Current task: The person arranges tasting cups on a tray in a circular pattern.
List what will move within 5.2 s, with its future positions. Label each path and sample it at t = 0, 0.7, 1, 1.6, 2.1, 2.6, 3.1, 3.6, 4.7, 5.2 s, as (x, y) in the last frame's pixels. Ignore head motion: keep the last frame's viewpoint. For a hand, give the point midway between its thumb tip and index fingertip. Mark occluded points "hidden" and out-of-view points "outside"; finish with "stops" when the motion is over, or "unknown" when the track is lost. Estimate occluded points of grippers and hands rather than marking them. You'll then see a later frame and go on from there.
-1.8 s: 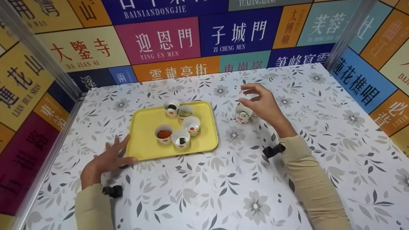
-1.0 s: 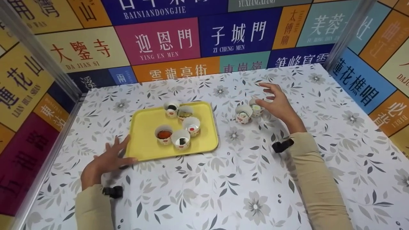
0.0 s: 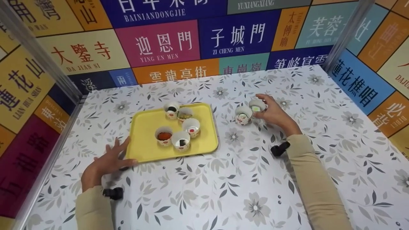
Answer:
small paper cup with pale green food: (257, 107) (257, 107) (258, 106) (260, 104) (258, 99) (251, 98) (237, 104) (225, 109) (196, 112) (183, 109)
right hand: (259, 102) (260, 102) (260, 102) (263, 98) (262, 93) (254, 93) (240, 99) (228, 105) (198, 106) (185, 105)

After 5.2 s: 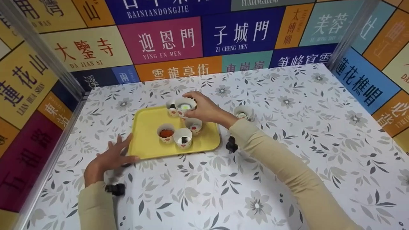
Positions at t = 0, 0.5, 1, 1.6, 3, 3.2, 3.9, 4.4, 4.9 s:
small paper cup with pale green food: (185, 107) (171, 108) (163, 113) (156, 119) (153, 126) stops
right hand: (187, 102) (174, 104) (166, 109) (160, 115) (162, 125) (162, 125) (161, 112) (172, 110) (185, 112)

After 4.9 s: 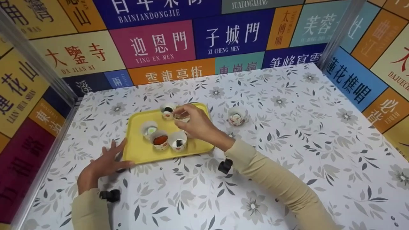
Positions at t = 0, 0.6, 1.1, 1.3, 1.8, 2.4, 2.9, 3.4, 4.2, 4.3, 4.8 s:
small paper cup with white sushi roll: (237, 117) (237, 117) (237, 117) (237, 117) (237, 117) (237, 117) (238, 115) (237, 115) (234, 114) (233, 114) (225, 113)
right hand: (178, 115) (204, 110) (223, 105) (227, 105) (236, 103) (236, 105) (237, 108) (239, 110) (237, 109) (235, 109) (226, 107)

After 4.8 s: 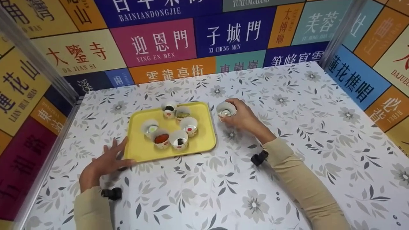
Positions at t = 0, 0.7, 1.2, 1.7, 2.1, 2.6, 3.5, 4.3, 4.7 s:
small paper cup with white sushi roll: (226, 111) (205, 105) (188, 102) (172, 106) (164, 109) (154, 106) (154, 109) (153, 110) (153, 115)
right hand: (227, 106) (206, 100) (189, 97) (174, 101) (166, 105) (157, 103) (158, 105) (156, 108) (158, 113)

